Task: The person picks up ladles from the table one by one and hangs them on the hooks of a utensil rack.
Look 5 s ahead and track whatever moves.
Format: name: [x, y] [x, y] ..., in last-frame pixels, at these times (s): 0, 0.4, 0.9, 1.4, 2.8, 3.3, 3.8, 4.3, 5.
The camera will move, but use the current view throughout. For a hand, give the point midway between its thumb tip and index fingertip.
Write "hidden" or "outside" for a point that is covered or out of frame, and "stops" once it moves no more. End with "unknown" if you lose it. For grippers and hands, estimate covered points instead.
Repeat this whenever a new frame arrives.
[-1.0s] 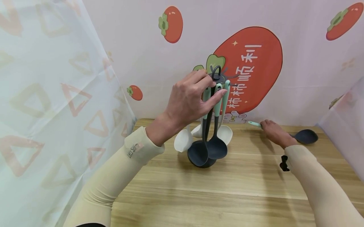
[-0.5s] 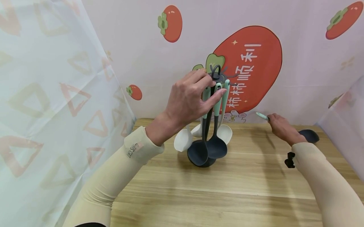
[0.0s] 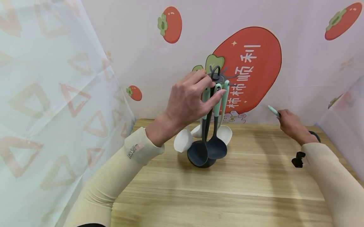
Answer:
dark ladle with mint handle: [291, 123] [295, 121] [297, 119] [298, 118] [278, 116] [264, 114] [256, 114] [252, 111] [248, 107]
right hand: [278, 116] [286, 112] [291, 112] [292, 110] [272, 105] [259, 104] [251, 104] [247, 100] [240, 96]

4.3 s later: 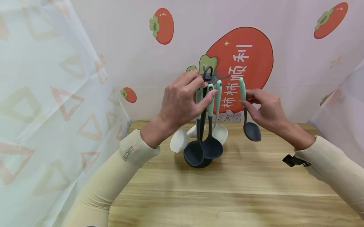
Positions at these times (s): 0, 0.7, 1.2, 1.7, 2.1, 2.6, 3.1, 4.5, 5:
dark ladle with mint handle: [245, 110] [241, 106] [240, 105] [232, 105] [228, 104] [223, 104] [221, 102] [219, 104] [219, 105]
right hand: [240, 100] [233, 95] [232, 93] [226, 95] [222, 95] [219, 95] [217, 94] stops

